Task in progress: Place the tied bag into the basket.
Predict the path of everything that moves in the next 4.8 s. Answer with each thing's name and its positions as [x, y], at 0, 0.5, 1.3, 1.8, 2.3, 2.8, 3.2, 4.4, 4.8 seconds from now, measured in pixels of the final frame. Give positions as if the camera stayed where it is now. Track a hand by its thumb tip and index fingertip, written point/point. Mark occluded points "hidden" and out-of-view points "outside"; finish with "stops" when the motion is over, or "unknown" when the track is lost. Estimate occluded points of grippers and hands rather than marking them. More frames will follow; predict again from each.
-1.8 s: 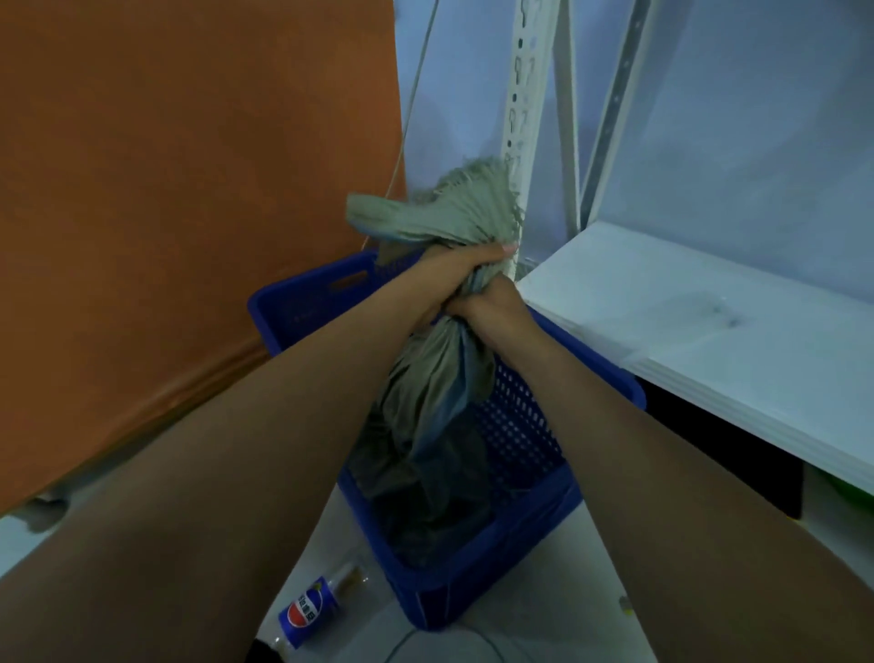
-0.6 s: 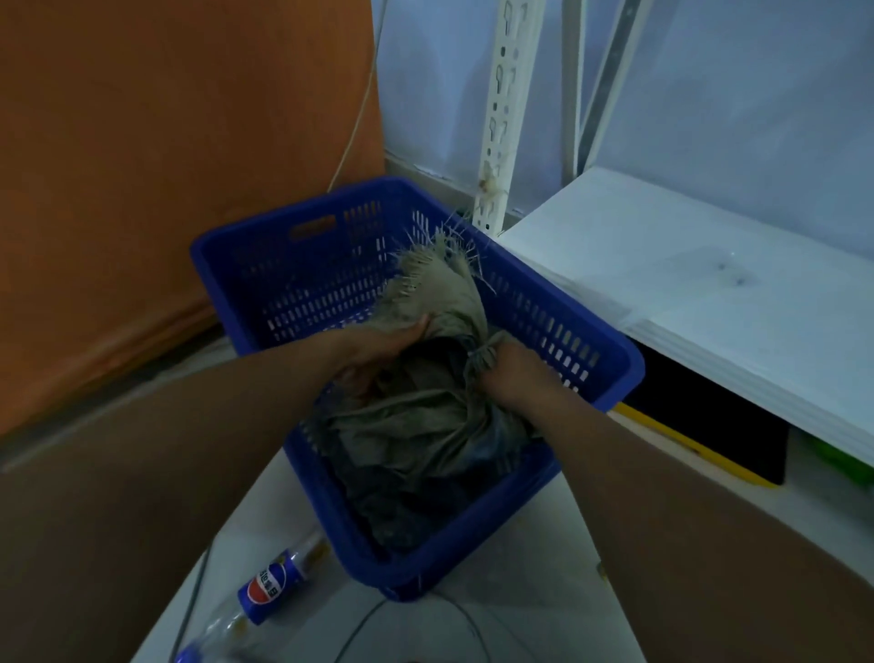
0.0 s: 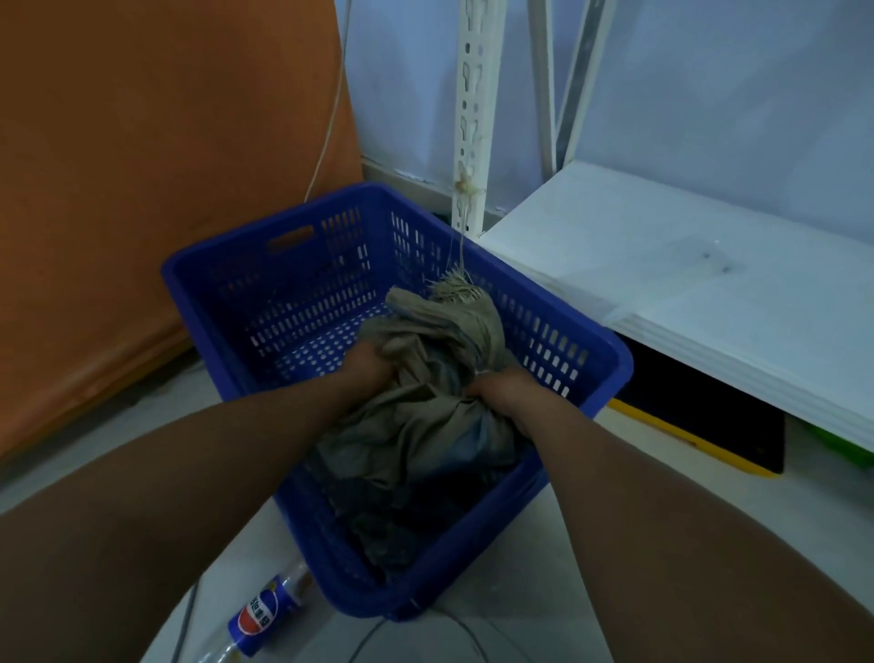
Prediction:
tied gray-green woven sack: [421, 417] [419, 419] [409, 386] [418, 419] [418, 408] [386, 364] [408, 412] [384, 387] [406, 404]
left hand: [400, 344]/[400, 347] [410, 381]/[358, 377] [352, 302]/[351, 309] [380, 349]/[350, 379] [381, 321]/[382, 325] [356, 266]/[355, 276] [357, 388]/[331, 397] [405, 244]/[421, 261] [405, 266]/[426, 281]
right hand: [461, 392]/[473, 385] [461, 397]/[479, 396] [469, 307]/[474, 319] [469, 404]/[509, 394] [465, 390]/[490, 373] [447, 344]/[453, 337] [479, 368]/[495, 368] [409, 355]/[393, 365] [417, 339]/[425, 361]

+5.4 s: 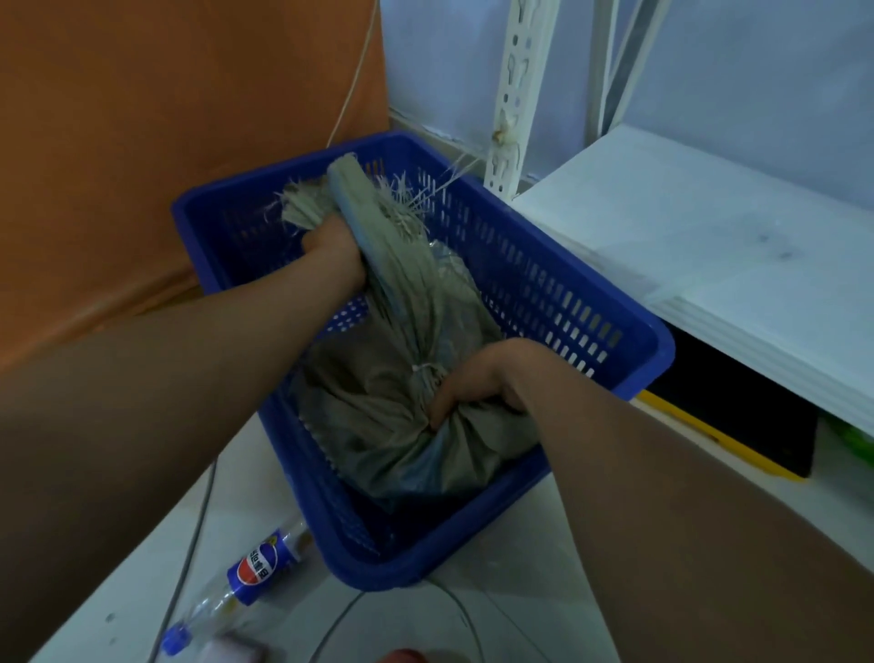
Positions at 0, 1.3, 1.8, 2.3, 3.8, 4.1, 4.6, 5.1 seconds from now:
tied gray-green woven sack: [407, 383] [419, 387] [411, 394] [424, 392] [429, 395] [414, 389] [435, 393] [427, 390]
left hand: [343, 213]/[364, 227] [444, 237]/[461, 271] unknown
right hand: [430, 434]/[448, 438] [442, 334]/[427, 330] [427, 368]/[423, 377] [477, 385]/[473, 376] [475, 392]/[486, 373] [437, 427]/[469, 428] [485, 320]/[497, 313] [472, 307]/[497, 285]

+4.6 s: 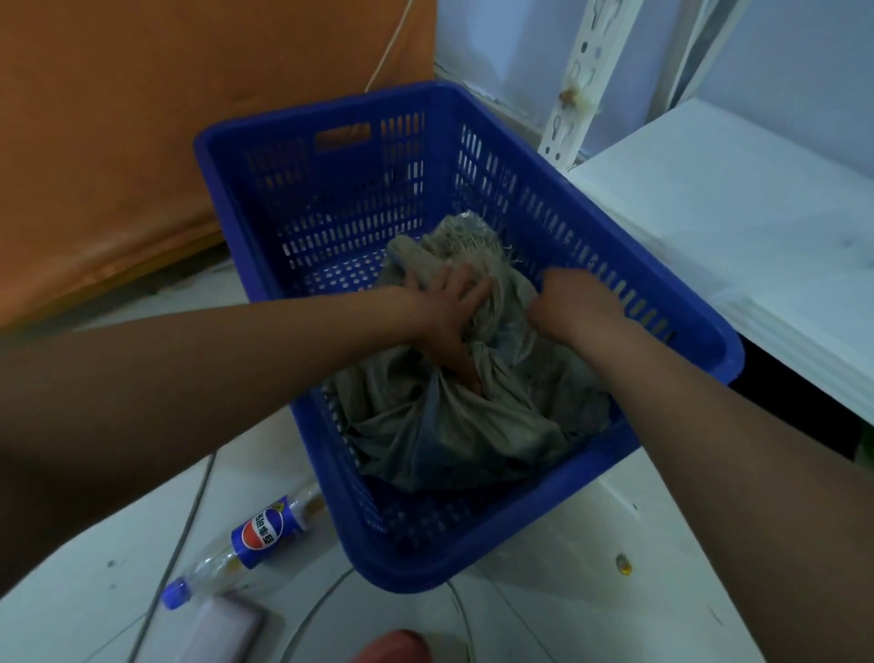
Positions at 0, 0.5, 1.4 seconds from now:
left hand: [479, 386]/[489, 271] [490, 304]/[459, 265] [464, 268]/[444, 235]
right hand: [528, 303]/[541, 296] [515, 287]/[543, 266] [505, 293]/[526, 266]

